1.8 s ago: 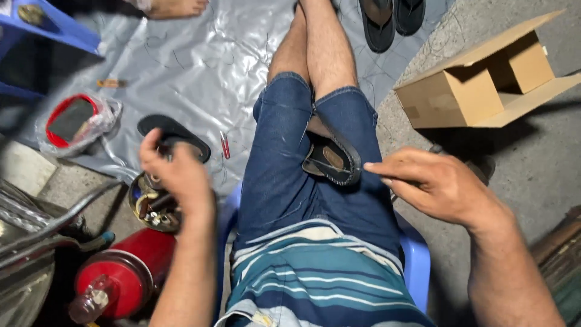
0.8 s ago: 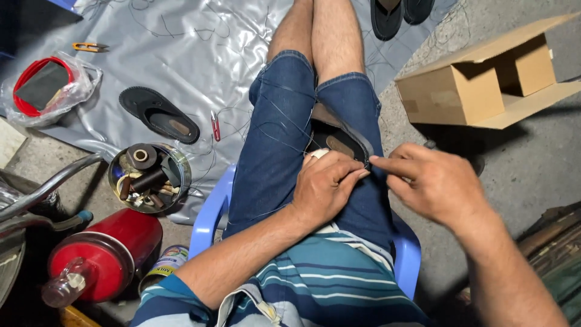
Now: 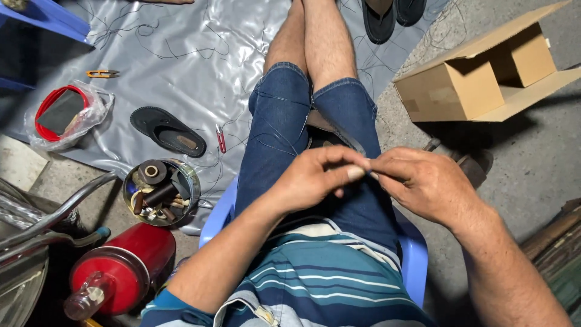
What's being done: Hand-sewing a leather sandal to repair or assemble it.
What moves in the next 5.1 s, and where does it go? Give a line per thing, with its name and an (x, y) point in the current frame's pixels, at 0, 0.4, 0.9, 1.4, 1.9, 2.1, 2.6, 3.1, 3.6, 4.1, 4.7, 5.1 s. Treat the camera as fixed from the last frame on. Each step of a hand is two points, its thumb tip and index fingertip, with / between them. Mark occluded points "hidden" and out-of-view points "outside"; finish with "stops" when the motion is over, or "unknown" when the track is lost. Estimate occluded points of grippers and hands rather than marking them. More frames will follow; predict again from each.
black sandal with brown leather strap: (330, 133) (332, 138) (333, 145) (332, 141) (328, 143) (327, 143) (328, 142) (325, 159) (319, 147) (319, 147) (327, 140) (321, 139)
brass-handled stitching awl: (377, 173) (391, 179) (372, 173) (375, 171) (368, 171) (365, 169) (369, 178) (400, 171) (344, 188) (365, 174) (390, 157) (385, 153)
thin sewing thread: (280, 144) (278, 148) (283, 141) (284, 143) (278, 145) (278, 145) (282, 147) (357, 170) (320, 183) (351, 166) (353, 165) (345, 166)
left hand: (361, 170)/(367, 167) (355, 172)/(370, 158) (343, 180)/(341, 167) (348, 180)/(345, 172) (351, 179)/(348, 169) (349, 178)/(343, 163) (347, 177)/(369, 150) (332, 171)/(348, 146) (327, 192)/(325, 149) (309, 178)/(317, 171) (331, 168)/(334, 144) (328, 175)/(334, 140)
right hand: (376, 175)/(367, 164) (396, 197)/(374, 165) (387, 179)/(364, 164) (392, 175)/(363, 162) (377, 179)/(365, 164) (370, 178)/(363, 160) (377, 192)/(363, 166) (374, 176)/(374, 175) (338, 188)/(328, 179) (486, 100)/(490, 68) (363, 169)/(360, 167) (356, 164)/(366, 173)

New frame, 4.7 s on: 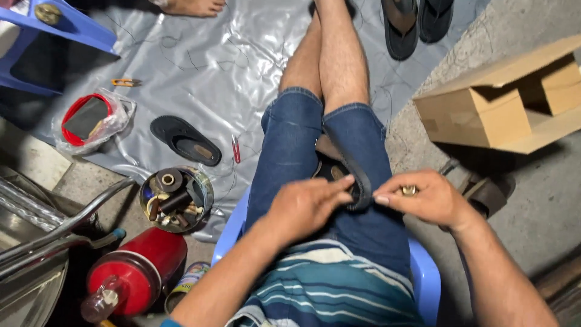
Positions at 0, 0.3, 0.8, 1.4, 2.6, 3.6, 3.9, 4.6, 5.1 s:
black sandal with brown leather strap: (343, 169) (338, 168) (337, 174) (338, 171) (338, 158) (342, 154) (342, 150) (343, 156) (339, 152)
brass-handled stitching awl: (408, 190) (402, 188) (379, 175) (354, 161) (382, 164) (385, 195) (390, 195) (383, 201) (380, 201)
thin sewing thread: (369, 196) (362, 200) (300, 186) (298, 186) (298, 171) (286, 199) (288, 195) (355, 202) (289, 192)
left hand: (347, 201)/(351, 176) (344, 210)/(351, 174) (69, 195)/(64, 185) (101, 189)/(106, 190) (346, 219)/(340, 183) (370, 201)/(368, 194) (372, 201)/(370, 193) (344, 212)/(347, 210) (359, 201)/(375, 176)
right hand: (379, 199)/(375, 197) (373, 197)/(383, 206) (394, 152)/(395, 151) (332, 176)/(342, 143) (384, 174)/(366, 152) (395, 211)/(383, 187) (398, 198)/(381, 189) (384, 202)/(375, 195) (384, 208)/(374, 195)

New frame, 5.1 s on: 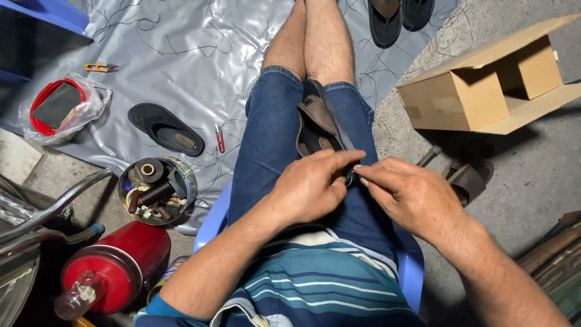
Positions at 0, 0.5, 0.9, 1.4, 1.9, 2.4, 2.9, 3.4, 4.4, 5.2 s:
brass-handled stitching awl: (363, 177) (395, 174) (389, 180) (388, 176) (365, 182) (347, 185) (366, 179) (385, 173) (405, 152) (362, 177)
thin sewing thread: (272, 171) (351, 171) (340, 173) (340, 176) (324, 178) (327, 180) (364, 170) (341, 178) (291, 168) (281, 134)
left hand: (343, 178)/(359, 152) (334, 175)/(347, 149) (338, 187)/(338, 147) (335, 187)/(332, 147) (322, 201)/(319, 147) (330, 189)/(322, 144) (314, 181)/(319, 161) (310, 244)/(324, 247) (136, 146)/(121, 135) (347, 181)/(347, 175)
right hand: (367, 183)/(357, 171) (364, 180)/(361, 172) (368, 191)/(380, 194) (358, 175)/(357, 168) (345, 183)/(333, 177) (338, 183)/(329, 175) unknown

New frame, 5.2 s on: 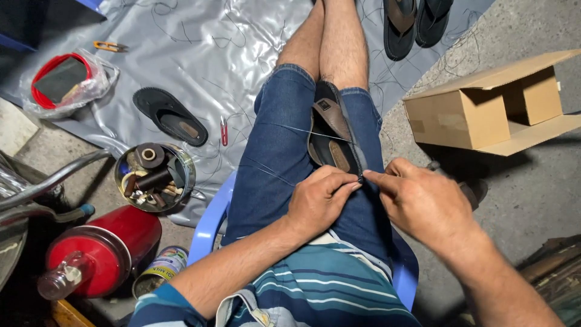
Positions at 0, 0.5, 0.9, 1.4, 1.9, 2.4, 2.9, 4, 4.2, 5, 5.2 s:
black sandal with brown leather strap: (334, 132) (331, 132) (328, 142) (330, 144) (328, 141) (325, 147) (324, 145) (335, 144) (334, 145) (328, 144) (328, 144)
brass-handled stitching awl: (370, 182) (371, 181) (344, 196) (352, 198) (381, 205) (375, 206) (513, 200) (383, 193) (385, 195) (406, 261) (428, 218)
thin sewing thread: (295, 131) (294, 129) (319, 202) (303, 139) (348, 196) (329, 198) (351, 192) (348, 193) (351, 191) (287, 176) (302, 188)
left hand: (356, 184)/(357, 179) (355, 182)/(358, 176) (310, 210)/(307, 206) (332, 192)/(335, 176) (333, 188)/(354, 175) (317, 207)/(323, 166) (306, 175)/(311, 171) (335, 206)/(338, 180) (332, 189)/(339, 177) (108, 159)/(96, 146) (266, 180)/(269, 162)
right hand: (380, 193)/(366, 175) (376, 184)/(365, 175) (355, 209)/(342, 197) (360, 207)/(353, 195) (389, 216)/(374, 188) (358, 202)/(347, 201) (495, 181)/(486, 180) (353, 189)/(352, 182) (360, 191)/(358, 188) (386, 259)/(386, 260) (405, 220)/(405, 204)

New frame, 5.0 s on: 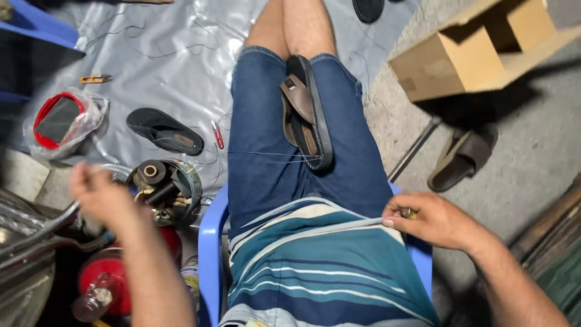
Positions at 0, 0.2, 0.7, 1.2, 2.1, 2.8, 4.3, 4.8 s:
brass-handled stitching awl: (408, 213) (420, 163) (333, 152) (343, 157) (326, 167) (332, 168) (533, 129) (365, 166)
thin sewing thread: (277, 157) (282, 158) (241, 161) (249, 163) (278, 158) (246, 171) (351, 159) (333, 168)
left hand: (98, 172)/(85, 161) (245, 158)/(245, 139) (321, 164)/(315, 151) (329, 162)/(328, 159) (307, 179)/(304, 180) (314, 176)/(324, 153) (291, 170)/(296, 161) (296, 193)/(311, 193)
right hand: (387, 215)/(388, 216) (397, 170)/(395, 155) (344, 153)/(327, 148) (357, 165)/(337, 154) (335, 178)/(326, 169) (339, 174)/(328, 166) (535, 104)/(539, 114) (339, 168)/(338, 161)

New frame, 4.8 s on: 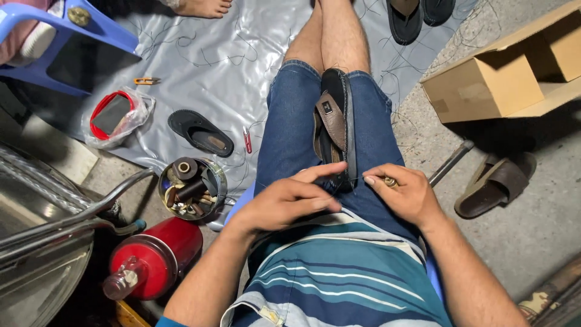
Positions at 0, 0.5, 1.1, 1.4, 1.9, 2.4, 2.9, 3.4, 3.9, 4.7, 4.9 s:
brass-handled stitching awl: (389, 182) (392, 185) (382, 184) (360, 180) (362, 181) (360, 178) (351, 185) (351, 186) (355, 190) (391, 183) (353, 199)
thin sewing thread: (358, 180) (356, 179) (307, 166) (276, 164) (284, 167) (281, 177) (276, 161) (278, 169) (274, 177) (338, 190) (329, 198)
left hand: (322, 199)/(335, 201) (338, 182)/(345, 167) (211, 157)/(206, 165) (340, 190)/(341, 171) (348, 185)/(348, 182) (346, 183)/(347, 179) (323, 202)/(322, 197) (336, 195)/(344, 178) (337, 191)/(341, 173) (327, 205)/(332, 162) (326, 205)/(324, 164)
right hand: (364, 181)/(363, 175) (368, 183)/(362, 176) (386, 191)/(365, 174) (372, 185)/(356, 176) (374, 188)/(357, 178) (368, 179)/(355, 174) (364, 196)/(353, 187) (361, 194)/(353, 188) (363, 195)/(351, 187) (367, 185)/(364, 192) (342, 198)/(332, 189)

